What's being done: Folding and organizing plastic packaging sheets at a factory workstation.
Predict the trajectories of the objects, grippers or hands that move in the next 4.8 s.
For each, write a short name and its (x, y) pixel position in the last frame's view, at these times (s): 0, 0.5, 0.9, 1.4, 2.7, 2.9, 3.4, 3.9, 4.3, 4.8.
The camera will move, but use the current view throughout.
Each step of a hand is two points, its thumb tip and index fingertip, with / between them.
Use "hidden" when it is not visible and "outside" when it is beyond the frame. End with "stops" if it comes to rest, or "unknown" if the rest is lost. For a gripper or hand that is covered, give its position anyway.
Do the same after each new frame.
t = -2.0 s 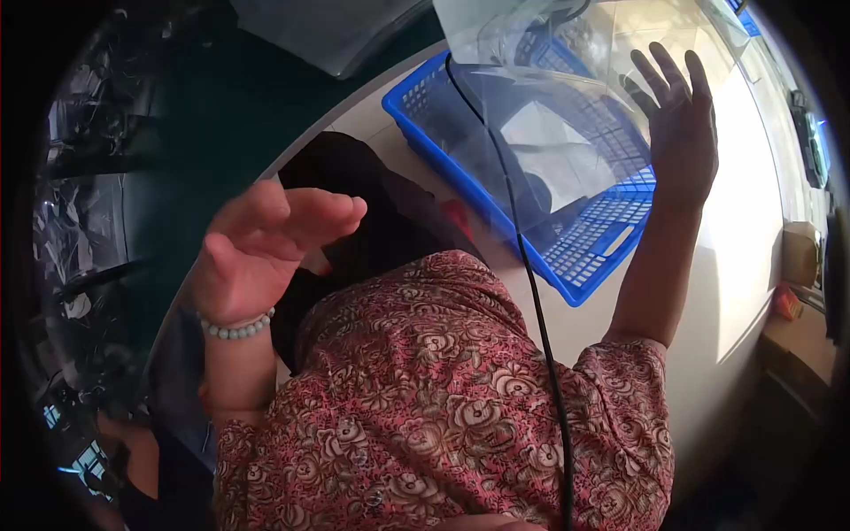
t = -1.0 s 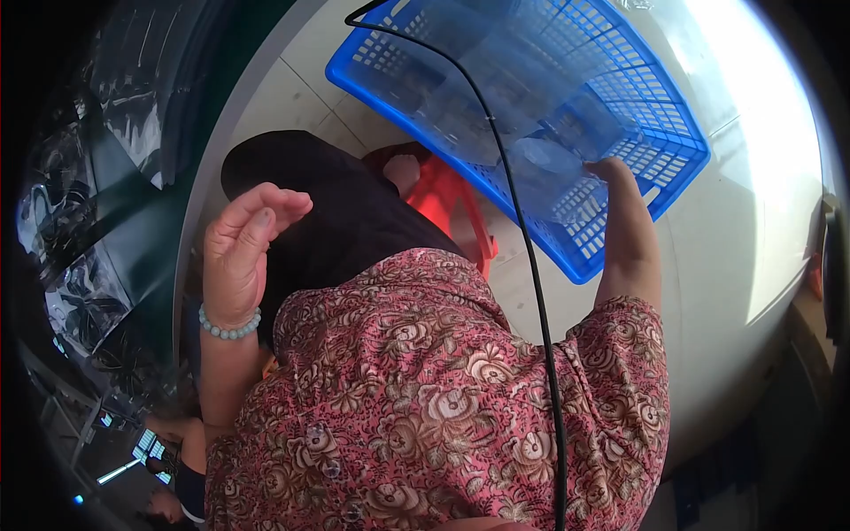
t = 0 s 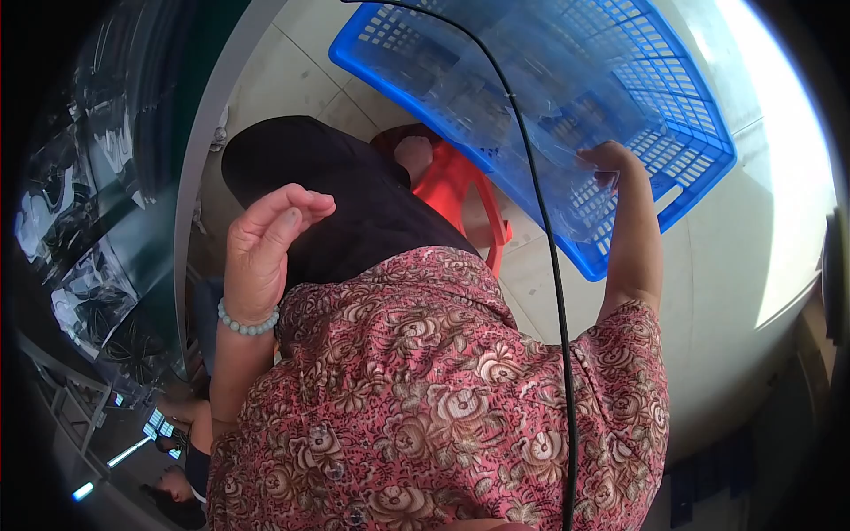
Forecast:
clear folded plastic box: (560, 179) (558, 180) (565, 187) (552, 200) (551, 192) (550, 182) (542, 173) (543, 165) (562, 164) (547, 154)
left hand: (290, 209)/(311, 191) (295, 208)/(317, 189) (477, 223)/(500, 214) (482, 202)/(490, 194) (488, 215)/(486, 213) (484, 205)/(488, 202) (489, 224)/(499, 220) (490, 204)/(512, 193) (507, 223)/(530, 211) (497, 221)/(512, 213)
right hand: (578, 154)/(588, 170) (580, 156)/(593, 165) (593, 178)/(591, 173) (600, 198)/(599, 196) (590, 176)/(607, 171) (617, 163)/(620, 156) (574, 194)/(578, 174) (575, 166)/(588, 154) (590, 155)/(599, 154) (566, 170)/(589, 160)

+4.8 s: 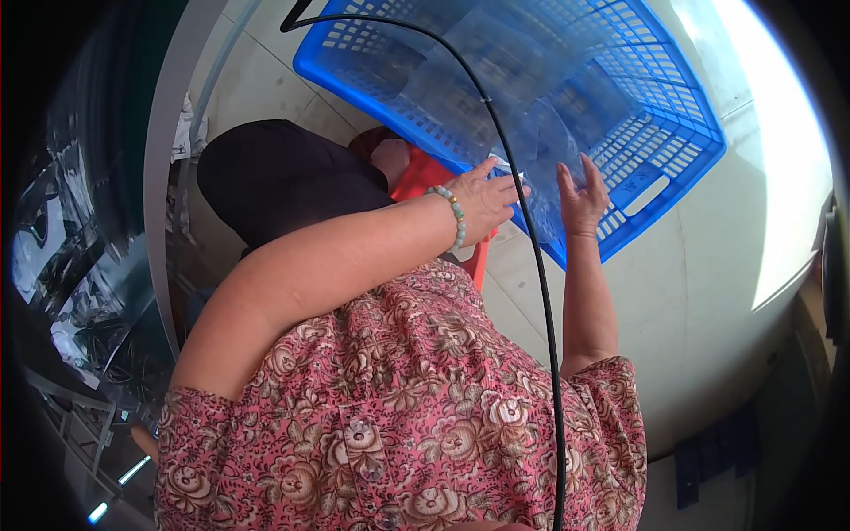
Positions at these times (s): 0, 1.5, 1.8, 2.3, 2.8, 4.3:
clear creased plastic box sheet: hidden (127, 34) outside outside hidden (149, 177)
left hand: (491, 220)/(504, 210) (416, 263)/(425, 240) (256, 250)/(261, 223) (151, 30)/(159, 36) (103, 53)/(133, 56) (161, 187)/(140, 176)
right hand: (558, 165)/(581, 155) (286, 82)/(210, 20) (300, 21)/outside (273, 5)/outside (148, 95)/(152, 70) (142, 158)/(165, 121)

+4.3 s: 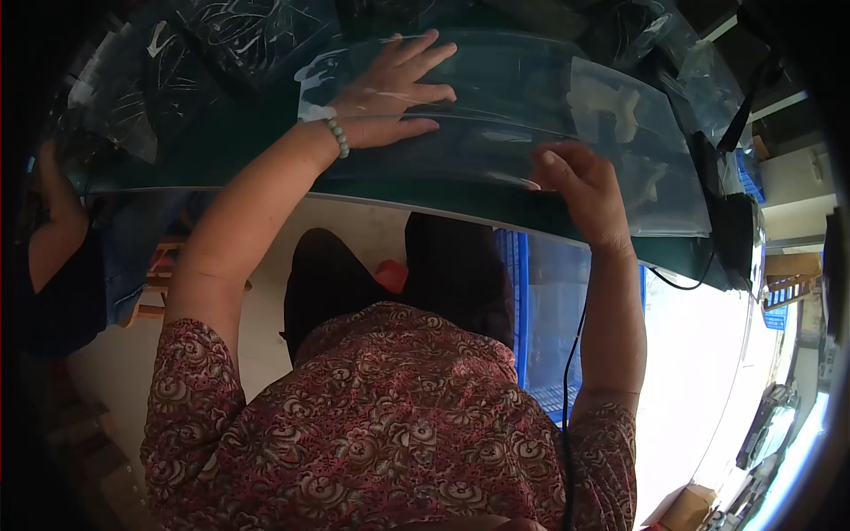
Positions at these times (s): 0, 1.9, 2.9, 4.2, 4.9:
clear creased plastic box sheet: (452, 113) (449, 89) (448, 100) (455, 133) (444, 147)
left hand: (428, 121)/(450, 100) (410, 158)/(417, 138) (430, 198)/(432, 193) (479, 110)/(472, 93) (465, 107)/(450, 68)
right hand: (541, 154)/(535, 151) (501, 168)/(505, 144) (475, 196)/(481, 161) (446, 92)/(431, 71) (488, 74)/(495, 53)

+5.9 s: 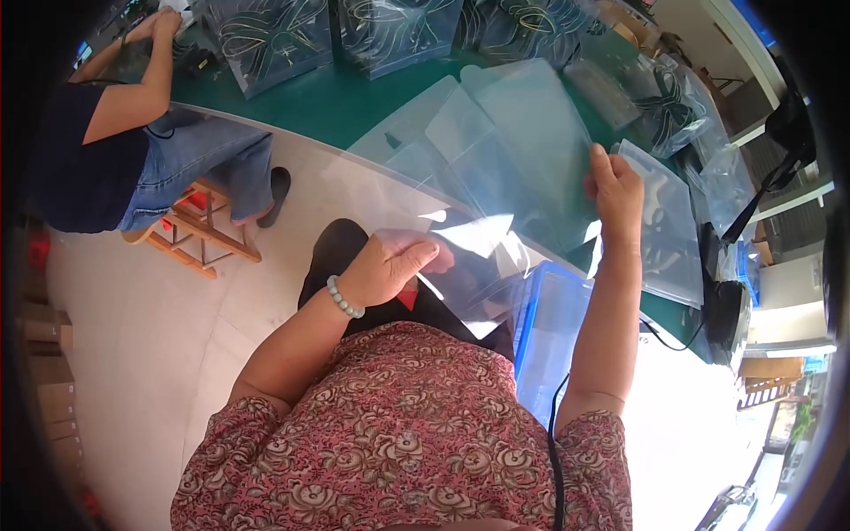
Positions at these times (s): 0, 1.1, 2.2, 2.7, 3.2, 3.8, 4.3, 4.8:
clear creased plastic box sheet: (465, 186) (332, 270) (376, 267) (381, 257) (382, 266) (382, 261) (390, 267) (385, 257)
left hand: (433, 245)/(444, 258) (315, 311)/(295, 277) (342, 287)/(353, 259) (356, 287)/(372, 282) (326, 316)/(337, 315) (332, 278)/(331, 261) (361, 305)/(344, 303) (405, 318)/(407, 303)
right hand: (585, 144)/(581, 172) (366, 280)/(345, 274) (405, 293)/(404, 268) (399, 309)/(413, 303) (453, 282)/(438, 282) (433, 275)/(429, 231) (452, 287)/(449, 279) (452, 313)/(443, 304)

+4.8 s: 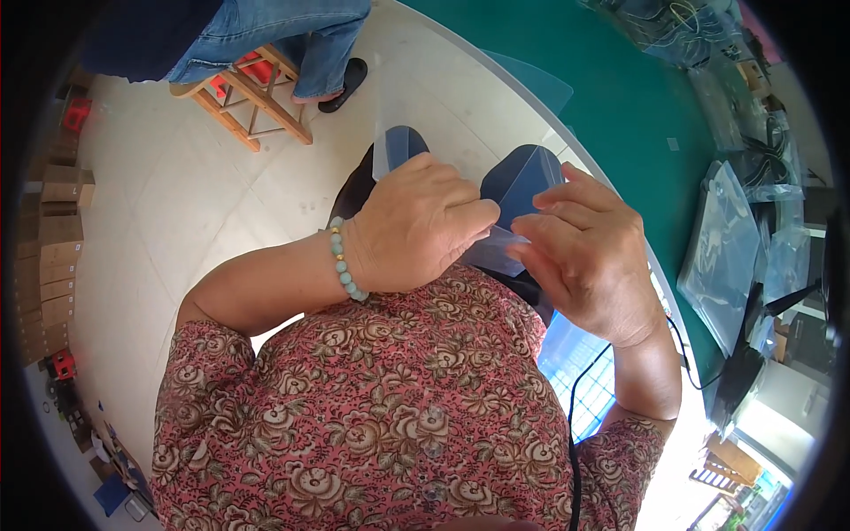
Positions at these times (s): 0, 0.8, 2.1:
clear creased plastic box sheet: (475, 153) (481, 179) (494, 173)
left hand: (471, 230)/(482, 214) (467, 293)/(480, 260) (440, 217)/(452, 193)
right hand: (530, 243)/(527, 228) (536, 265)/(546, 265) (512, 229)/(502, 197)

